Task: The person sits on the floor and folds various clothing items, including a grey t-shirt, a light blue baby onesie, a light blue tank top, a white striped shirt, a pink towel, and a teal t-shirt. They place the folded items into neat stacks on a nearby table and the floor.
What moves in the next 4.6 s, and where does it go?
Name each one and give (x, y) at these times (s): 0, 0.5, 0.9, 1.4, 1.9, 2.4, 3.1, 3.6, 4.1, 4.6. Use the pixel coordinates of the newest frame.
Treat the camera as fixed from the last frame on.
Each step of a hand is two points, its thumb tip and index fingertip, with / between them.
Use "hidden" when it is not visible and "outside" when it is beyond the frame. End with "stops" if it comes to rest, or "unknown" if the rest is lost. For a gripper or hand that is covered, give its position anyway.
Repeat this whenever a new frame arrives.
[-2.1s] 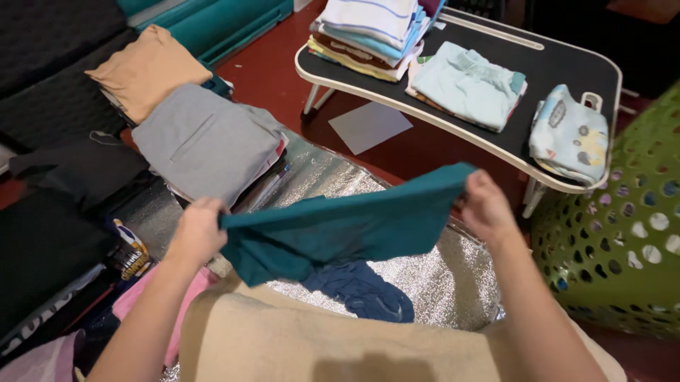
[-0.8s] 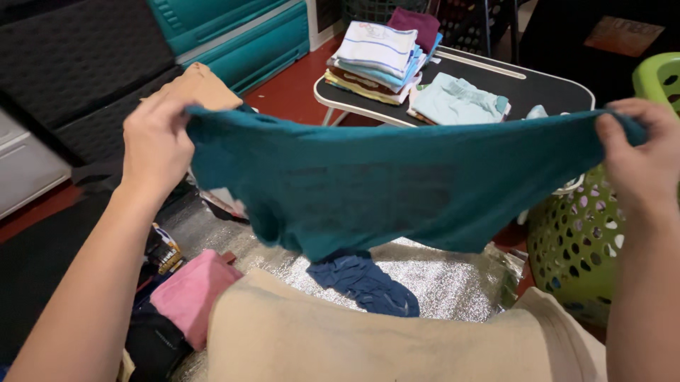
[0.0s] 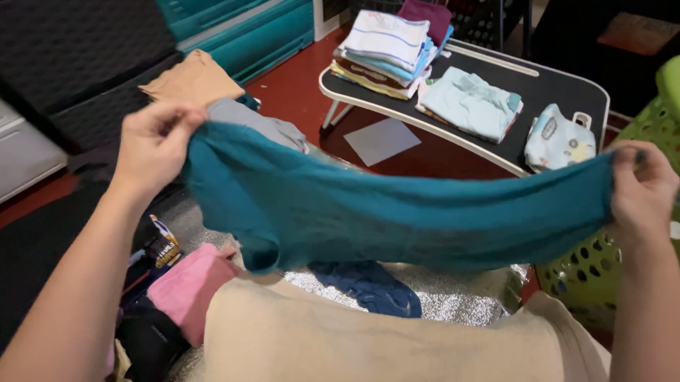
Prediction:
teal t-shirt: (388, 218) (381, 241) (382, 247) (387, 242) (369, 234) (368, 189) (383, 141) (368, 229) stops
left hand: (197, 117)/(203, 119) (305, 130)/(304, 134) (293, 198)/(293, 192) (310, 186)/(307, 183) (258, 165)/(260, 154) (164, 141)/(169, 128) (199, 95)/(209, 83) (239, 259)/(249, 255) (236, 255)/(245, 252) (277, 208)/(269, 205)
right hand: (621, 151)/(611, 155) (493, 200)/(502, 205) (475, 232)/(484, 234) (495, 208)/(505, 216) (494, 250)/(500, 249) (611, 189)/(605, 194) (612, 125)/(620, 115) (496, 275)/(483, 270) (506, 274)/(492, 272) (434, 222)/(437, 209)

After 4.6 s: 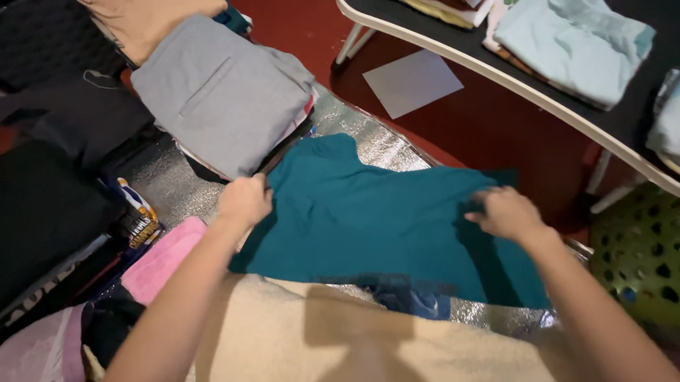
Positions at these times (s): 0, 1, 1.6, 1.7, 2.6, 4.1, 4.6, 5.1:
teal t-shirt: (382, 225) (399, 220) (398, 222) (398, 223) (385, 222) (388, 257) (396, 261) (397, 258)
left hand: (271, 191)/(260, 186) (287, 191)/(281, 180) (246, 230)/(259, 226) (244, 240)/(257, 241) (315, 166)/(306, 148) (254, 271)/(256, 248) (271, 285)/(271, 263) (278, 286)/(276, 254)
right hand: (470, 219)/(474, 201) (301, 215)/(298, 188) (329, 234)/(319, 231) (331, 242)/(321, 239) (439, 188)/(437, 162) (535, 300)/(514, 291) (330, 278)/(312, 265) (324, 257)/(327, 246)

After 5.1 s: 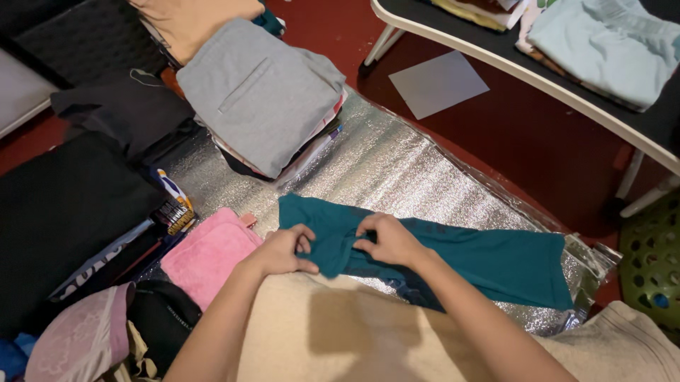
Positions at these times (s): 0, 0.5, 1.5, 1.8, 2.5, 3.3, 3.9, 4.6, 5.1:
teal t-shirt: (427, 250) (421, 249) (428, 250) (415, 249) (419, 249) (353, 238) (353, 240) (388, 203) (363, 190)
left hand: (313, 273)/(310, 243) (336, 277)/(318, 240) (304, 234)/(288, 236) (325, 232)/(309, 203) (452, 282)/(444, 254) (306, 214)/(293, 201) (294, 214)/(286, 190) (387, 226)/(382, 185) (347, 177)/(346, 177)
right hand: (357, 247)/(360, 236) (358, 229)/(356, 216) (361, 236)/(371, 218) (514, 250)/(548, 249) (536, 235)/(545, 226) (370, 242)/(373, 223) (405, 241)/(417, 247) (420, 163)/(438, 160) (352, 194)/(363, 171)

